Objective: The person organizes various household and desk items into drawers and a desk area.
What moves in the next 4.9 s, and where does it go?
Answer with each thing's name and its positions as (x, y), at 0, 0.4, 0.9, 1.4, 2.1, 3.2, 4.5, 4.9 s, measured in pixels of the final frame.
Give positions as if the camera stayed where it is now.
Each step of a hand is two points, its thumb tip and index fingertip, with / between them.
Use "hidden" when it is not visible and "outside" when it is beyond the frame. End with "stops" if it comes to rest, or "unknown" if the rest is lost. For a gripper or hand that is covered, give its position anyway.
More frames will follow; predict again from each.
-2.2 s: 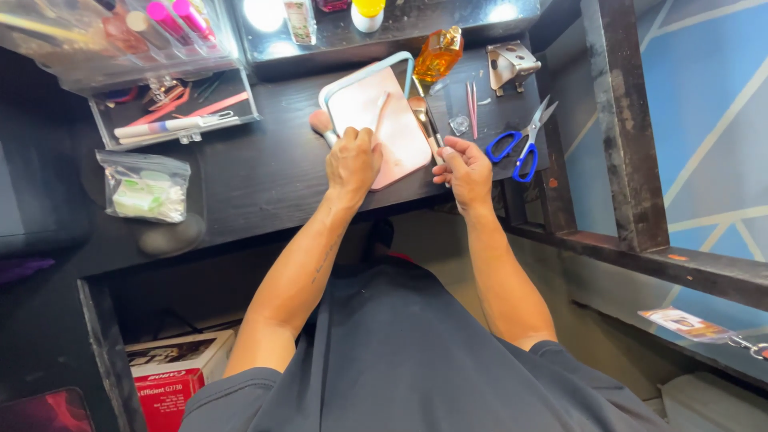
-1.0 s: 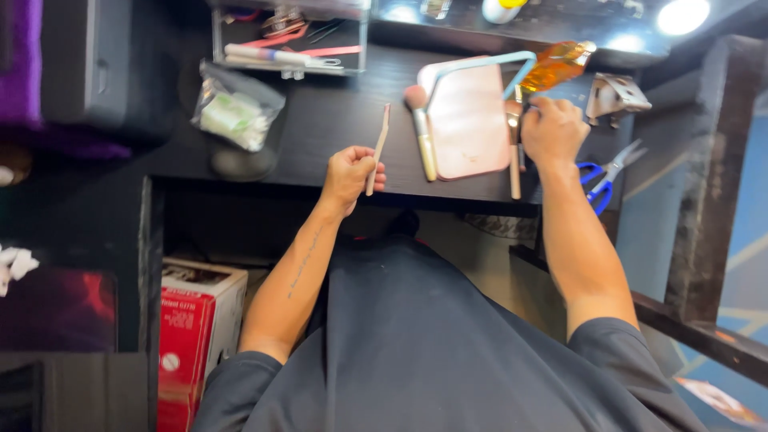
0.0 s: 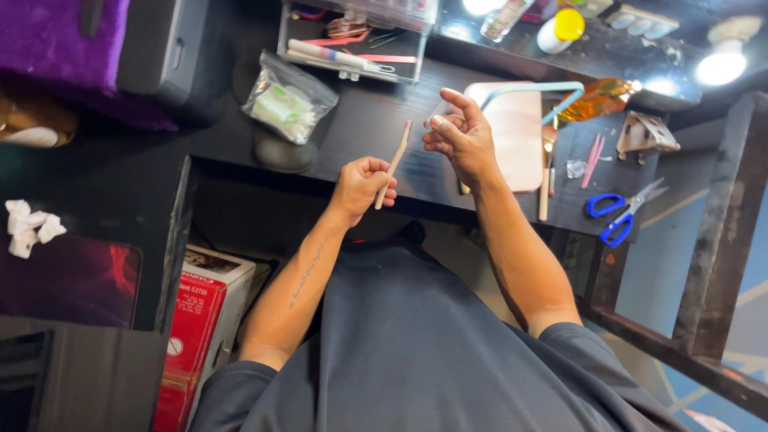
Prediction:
beige eyebrow razor: (395, 163) (388, 157) (389, 161) (392, 161) (388, 157) (394, 158) (404, 118) (415, 94)
clear razor cap: (430, 122) (406, 116) (408, 120) (429, 115) (422, 123) (418, 125) (421, 80) (401, 65)
white cosmetic tube with blue band: (328, 54) (328, 54) (328, 54) (328, 54) (328, 54) (328, 54) (339, 59) (345, 40)
left hand: (386, 175)/(390, 170) (369, 178)/(372, 171) (373, 175)/(376, 169) (375, 176)/(378, 170) (370, 173)/(373, 168) (372, 174)/(376, 169) (321, 48)/(320, 37) (329, 43)/(323, 31)
right hand: (437, 120)/(443, 97) (411, 116)/(411, 96) (408, 131)/(411, 99) (429, 113)/(430, 97) (430, 127)/(433, 110) (418, 121)/(415, 109) (401, 105)/(399, 99) (405, 92)/(398, 83)

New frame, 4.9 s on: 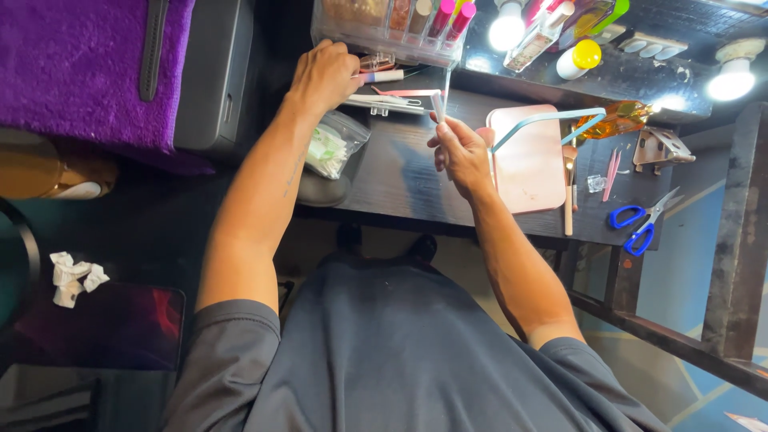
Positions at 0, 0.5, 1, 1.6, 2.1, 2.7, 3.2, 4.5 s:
beige eyebrow razor: (442, 122) (402, 100) (376, 89) stops
clear razor cap: (437, 102) (378, 89) hidden hidden hidden hidden hidden hidden
pink tweezers: (611, 175) (611, 175) (611, 175) (611, 175) (611, 175) (611, 175) (611, 175) (669, 202)
white cosmetic tube with blue band: (373, 77) (371, 70) (368, 62) (369, 61) (365, 61) stops
left hand: (362, 83)/(356, 72) (359, 63)/(346, 61) (351, 74)/(347, 71) (355, 83)/(357, 68) (351, 77)/(354, 73) (545, 188)/(541, 183) (634, 188)/(620, 185) (712, 194)/(701, 192)
right hand: (442, 127)/(433, 117) (413, 104)/(406, 94) (395, 88)/(386, 82) (400, 90)/(389, 85) (399, 94)/(385, 85) (569, 183)/(569, 176) (653, 183)/(656, 179) (651, 178)/(653, 164)

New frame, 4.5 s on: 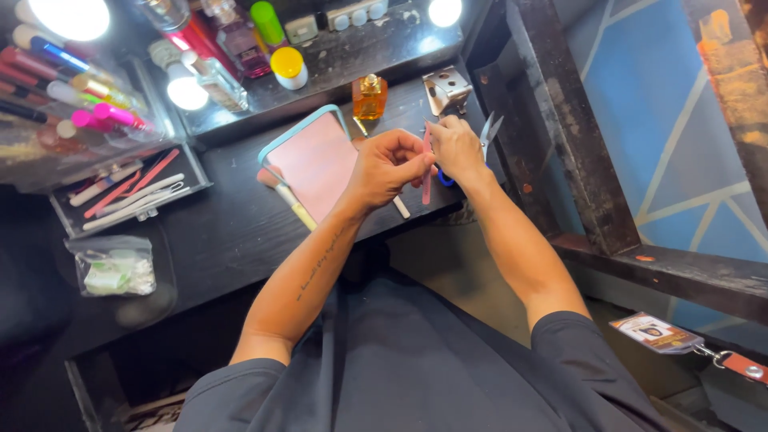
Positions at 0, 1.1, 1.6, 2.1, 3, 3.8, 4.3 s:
pink tweezers: (427, 168) (272, 238) (184, 270) (185, 276) (195, 281) (199, 265) (200, 277)
tiny clear tweezer tip cover: hidden hidden (182, 248) (198, 253) (226, 250) (222, 257) (215, 271)
left hand: (427, 156)/(425, 155) (258, 244)/(261, 240) (158, 299)/(164, 293) (156, 303)/(162, 297) (164, 305)/(173, 306) (167, 293)/(174, 294) (160, 308)/(172, 306)
right hand: (433, 136)/(426, 123) (274, 209)/(271, 195) (146, 256)/(135, 242) (139, 261)/(137, 250) (195, 251)/(194, 246) (179, 256)/(177, 246) (178, 273)/(158, 259)

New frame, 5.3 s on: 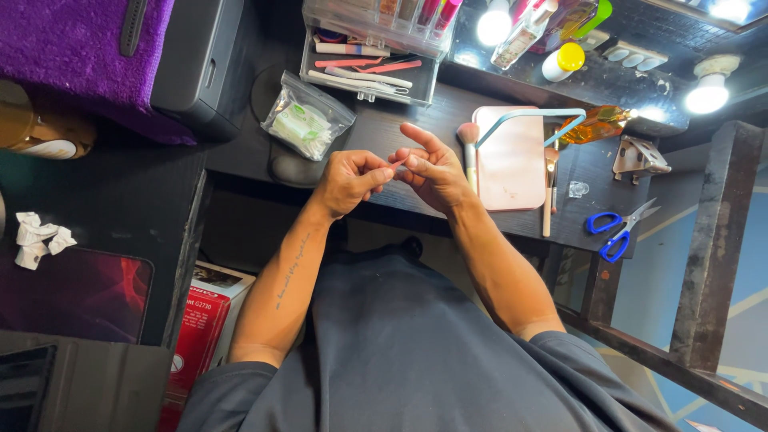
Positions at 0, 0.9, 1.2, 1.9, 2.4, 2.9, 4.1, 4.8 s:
pink tweezers: (395, 166) (372, 65) (359, 72) (372, 76) stops
clear perfume cap: (577, 190) (577, 190) (577, 190) (577, 190) (577, 190) (587, 187) (639, 113) (631, 111)
left hand: (390, 171)/(389, 175) (357, 106)/(358, 106) (345, 97)/(346, 96) (427, 143)/(427, 142) (521, 188)/(515, 187) (569, 195)/(561, 192) (623, 120)/(629, 115) (551, 124)/(546, 114)
right hand: (413, 159)/(405, 128) (386, 74)/(375, 57) (371, 71)/(363, 62) (452, 143)/(454, 131) (576, 203)/(586, 200) (592, 190)/(605, 187) (656, 122)/(666, 103) (604, 130)/(615, 118)

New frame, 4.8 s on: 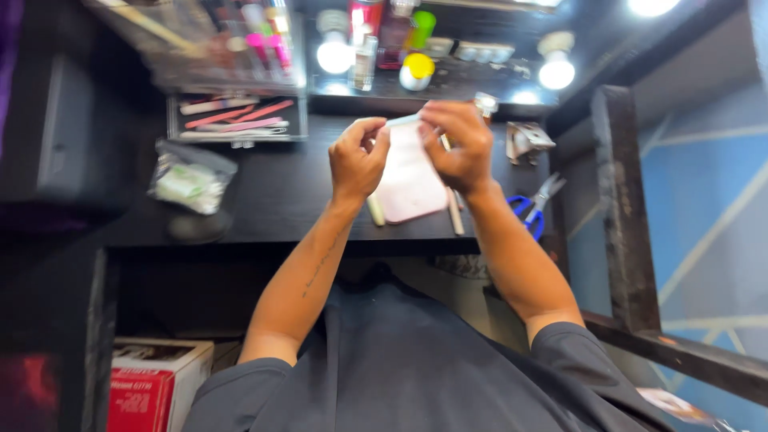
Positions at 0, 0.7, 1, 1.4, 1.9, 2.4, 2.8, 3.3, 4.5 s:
clear organizer drawer: (236, 118) (236, 118) (244, 112) (244, 100) (243, 92) stops
zip bag of cotton swabs: (192, 179) (192, 179) (192, 179) (192, 179) (192, 179) (201, 180) (209, 176) (229, 161) (265, 234)
left hand: (387, 130)/(382, 122) (165, 139)/(138, 123) (165, 131)/(154, 120) (168, 102)/(147, 84) (170, 92)/(152, 80) (171, 145)/(173, 124) (169, 158)/(168, 152) (195, 157)/(200, 147) (207, 234)/(226, 238)
right hand: (424, 125)/(426, 112) (299, 146)/(313, 126) (298, 135)/(306, 125) (294, 106)/(306, 102) (293, 93)/(306, 97) (243, 154)/(251, 147) (191, 178)/(197, 155) (208, 158)/(214, 145) (264, 243)/(271, 212)

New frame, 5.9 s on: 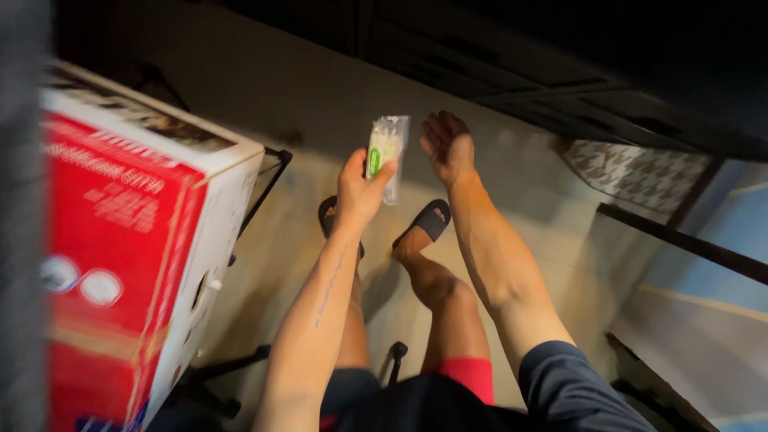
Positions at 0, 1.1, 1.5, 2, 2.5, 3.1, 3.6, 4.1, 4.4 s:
zip bag of cotton swabs: (386, 156) (386, 135) (392, 136) (392, 131) (384, 133) (387, 140) (388, 146) (404, 91) hidden
black drawer with round jars: hidden (439, 98) (447, 65) hidden hidden hidden hidden hidden hidden
left hand: (392, 163)/(383, 157) (393, 134)/(386, 130) (400, 134)/(394, 130) (400, 126)/(394, 121) (389, 131)/(383, 128) (391, 139)/(384, 131) (395, 139)/(387, 136) (383, 147)/(378, 144) (373, 164)/(371, 161)
right hand: (451, 116)/(439, 110) (411, 140)/(405, 134) (432, 84)/(428, 74) (443, 81)/(440, 77) (440, 74)/(435, 67) (398, 166)/(390, 160) (390, 172)/(382, 166) (418, 108)/(418, 98) (413, 79)/(412, 74)

